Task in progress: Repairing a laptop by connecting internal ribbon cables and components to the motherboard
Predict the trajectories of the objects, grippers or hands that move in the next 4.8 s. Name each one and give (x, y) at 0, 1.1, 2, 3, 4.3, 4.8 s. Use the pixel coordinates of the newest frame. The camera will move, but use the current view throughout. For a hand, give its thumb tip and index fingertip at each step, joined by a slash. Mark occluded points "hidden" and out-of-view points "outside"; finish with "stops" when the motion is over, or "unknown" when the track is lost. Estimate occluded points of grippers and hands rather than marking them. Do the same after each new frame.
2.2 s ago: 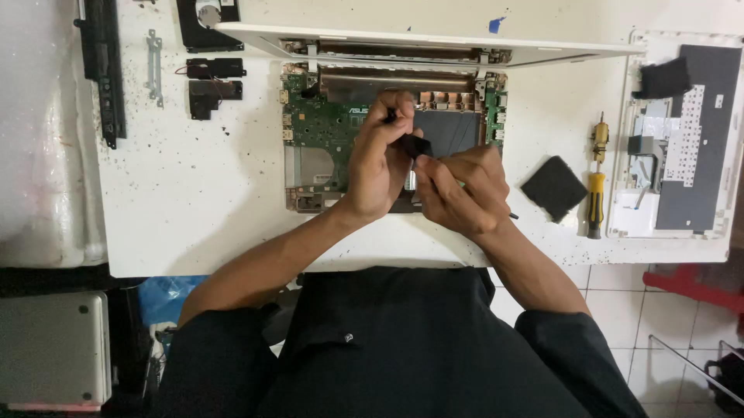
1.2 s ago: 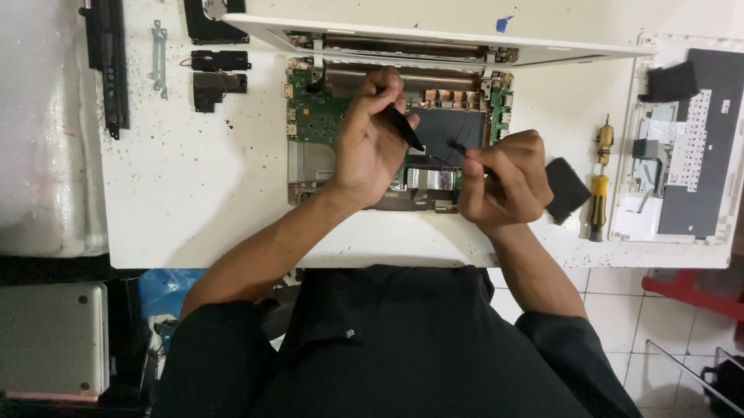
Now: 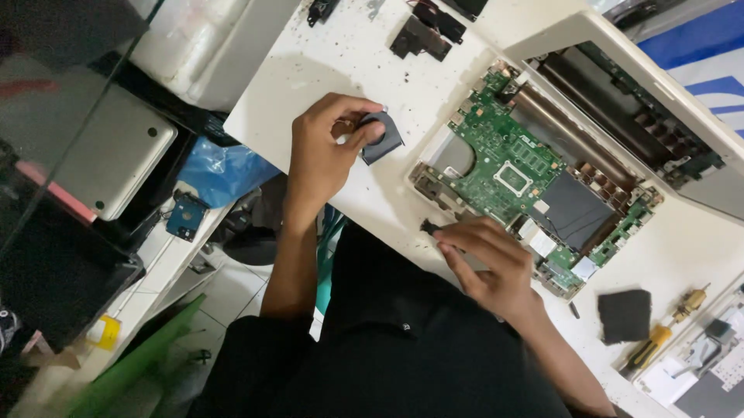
black laptop cooling fan: (379, 136) (349, 61) stops
small black foam scrap: (431, 229) (417, 229) (578, 272) (622, 318) hidden hidden
black square foam pad: (624, 316) (624, 316) (624, 316) (624, 316) (632, 329) (643, 268)
left hand: (385, 125)/(380, 108) (365, 90)/(330, 68) (551, 252)/(569, 217) (668, 272)/(675, 261) (553, 211)/(558, 228) (634, 183)/(639, 187)
right hand: (440, 243)/(434, 240) (431, 242)/(426, 231) (589, 282)/(592, 276) (632, 331)/(643, 338) (661, 325)/(690, 317) (682, 278)/(697, 261)

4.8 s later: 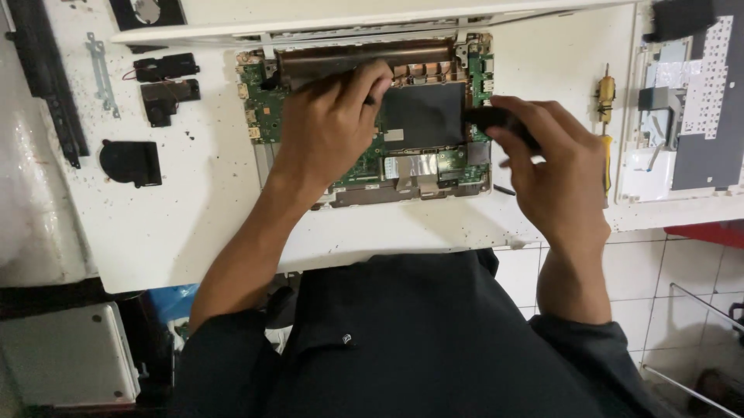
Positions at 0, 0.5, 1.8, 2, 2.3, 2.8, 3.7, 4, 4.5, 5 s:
small black foam scrap: hidden hidden hidden hidden (410, 146) (413, 140) (412, 140) (431, 159) (413, 160) (404, 165)
black square foam pad: (500, 121) (420, 119) (541, 120) stops
small black screwdriver: (503, 189) (503, 189) (503, 189) (503, 189) (503, 189) (503, 189) (503, 189) (505, 193) (541, 182) (507, 159)
silver flat ribbon cable: (410, 166) (410, 166) (410, 166) (427, 167) (460, 157) (426, 166) (426, 166) (476, 164) (471, 168) (449, 168)
left hand: (383, 80)/(387, 81) (362, 85)/(370, 93) (427, 138)/(430, 131) (433, 138)/(436, 134) (437, 148)/(440, 140) (424, 146)/(427, 136) (443, 130)/(437, 127) (469, 147)/(457, 145) (446, 154)/(447, 146) (422, 165)/(417, 169)
right hand: (497, 126)/(493, 101) (434, 131)/(413, 108) (490, 178)/(491, 179) (434, 187)/(452, 148) (465, 172)/(478, 138) (498, 156)/(491, 144) (574, 173)/(576, 167) (515, 195)/(521, 191) (554, 192)/(559, 195) (506, 166)/(520, 185)

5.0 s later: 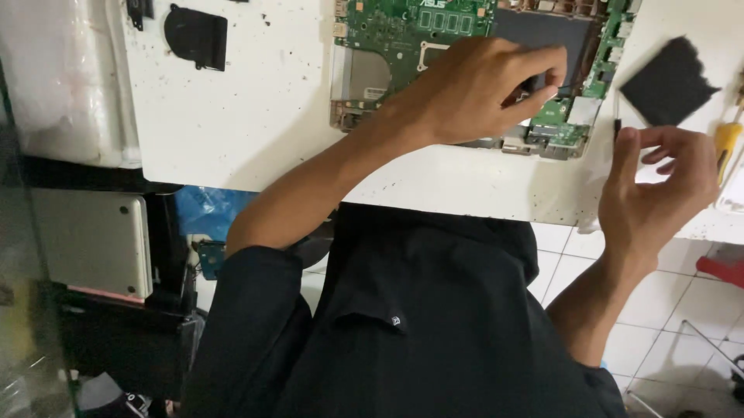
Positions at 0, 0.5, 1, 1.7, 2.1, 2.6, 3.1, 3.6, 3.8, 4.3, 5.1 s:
small black foam scrap: (531, 85) (584, 66) hidden hidden (496, 146) (523, 160) (538, 134) (538, 128) (534, 125) (526, 117) (508, 112)
small black screwdriver: (617, 123) (618, 114) (619, 105) (605, 131) stops
silver flat ribbon cable: (572, 105) (545, 102) (520, 99) (579, 110) (586, 115) (587, 111) (595, 97) (591, 98) (597, 99) (578, 108) (510, 103)
left hand: (554, 87)/(547, 91) (605, 79)/(664, 69) (483, 97)/(535, 74) (589, 98)/(591, 92) (589, 103)/(597, 100) (599, 102)/(602, 99) (610, 83)/(606, 86) (588, 96)/(586, 95) (596, 96)/(591, 94) (573, 106)/(587, 100) (569, 101)/(581, 85)
right hand: (632, 121)/(642, 147) (556, 105)/(571, 94) (660, 99)/(674, 89) (518, 131)/(518, 119) (499, 151)/(495, 135) (522, 159)/(517, 151) (542, 128)/(543, 131) (544, 122)/(544, 122) (542, 121)/(536, 121) (531, 129)/(531, 123) (510, 112)/(510, 115)

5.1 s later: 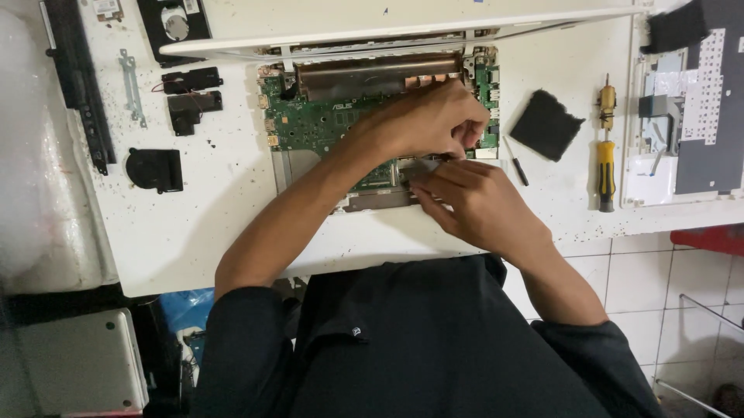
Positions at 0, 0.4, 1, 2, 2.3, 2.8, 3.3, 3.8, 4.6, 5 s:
small black foam scrap: (413, 186) (411, 173) (400, 193) (282, 233) (257, 242) (244, 237) hidden hidden (365, 170) (248, 197)
silver flat ribbon cable: (425, 166) (423, 161) (413, 172) (401, 185) stops
left hand: (467, 158)/(470, 147) (459, 145)/(454, 145) (456, 143)/(444, 154) (244, 187)/(243, 181) (220, 218)/(222, 211) (231, 234)/(236, 221) (240, 233)/(239, 216) (249, 233)/(248, 212) (250, 195)/(253, 181) (213, 189)/(219, 167)
right hand: (414, 186)/(416, 187) (422, 189)/(417, 180) (406, 199)/(405, 197) (290, 238)/(287, 227) (255, 247)/(261, 243) (240, 231)/(264, 238) (274, 240)/(279, 234) (264, 244)/(267, 240) (378, 174)/(377, 162) (251, 200)/(238, 197)

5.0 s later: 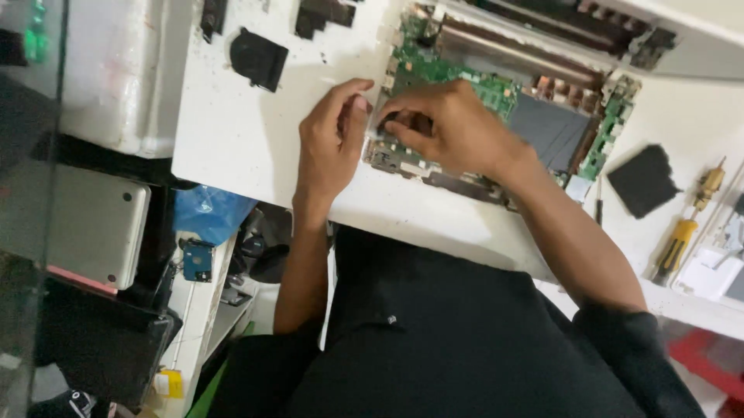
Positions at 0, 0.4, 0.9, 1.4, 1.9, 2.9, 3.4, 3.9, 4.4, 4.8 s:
small black foam scrap: (385, 125) (391, 96) (390, 131) (391, 125) (397, 123) (408, 120) (387, 120) (401, 128) (621, 162) (665, 195)
left hand: (359, 101)/(370, 83) (347, 99)/(362, 86) (340, 100)/(358, 88) (337, 101)/(352, 89) (338, 101)/(356, 93) (338, 104)/(354, 95) (328, 103)/(348, 95) (333, 107)/(353, 100) (521, 168)/(534, 152) (560, 236)/(601, 213)
right hand: (386, 129)/(374, 121) (403, 118)/(390, 85) (382, 142)/(370, 139) (395, 138)/(387, 137) (380, 132)/(371, 131) (398, 132)/(404, 139) (379, 126)/(376, 117) (392, 132)/(400, 133) (624, 168)/(622, 156) (676, 200)/(669, 187)

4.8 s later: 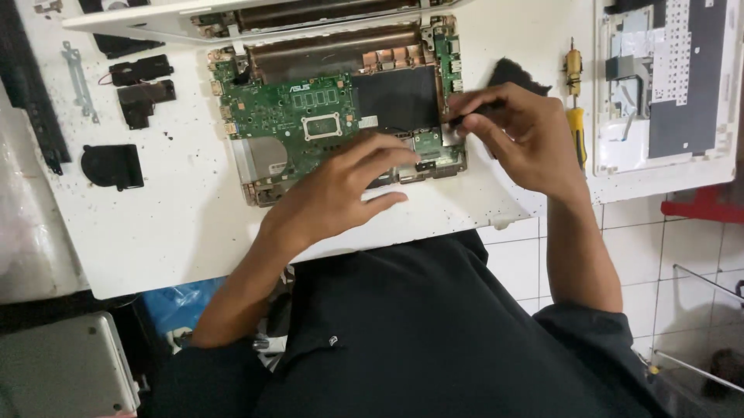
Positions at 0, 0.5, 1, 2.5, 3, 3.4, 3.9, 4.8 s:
small black foam scrap: (457, 121) (466, 132) (455, 126) (356, 120) (349, 85) (379, 94) (359, 89) (361, 107)
left hand: (403, 198)/(419, 163) (420, 130)/(411, 114) (395, 97)/(389, 97) (324, 67)/(319, 68) (316, 63)/(313, 63) (321, 67)/(318, 67) (326, 69)/(324, 72) (333, 79)/(330, 78)
right hand: (465, 122)/(458, 111) (478, 142)/(471, 119) (462, 128)/(466, 124) (363, 115)/(353, 116) (362, 98)/(354, 86) (380, 103)/(392, 105) (375, 101)/(368, 93) (379, 114)/(361, 108)

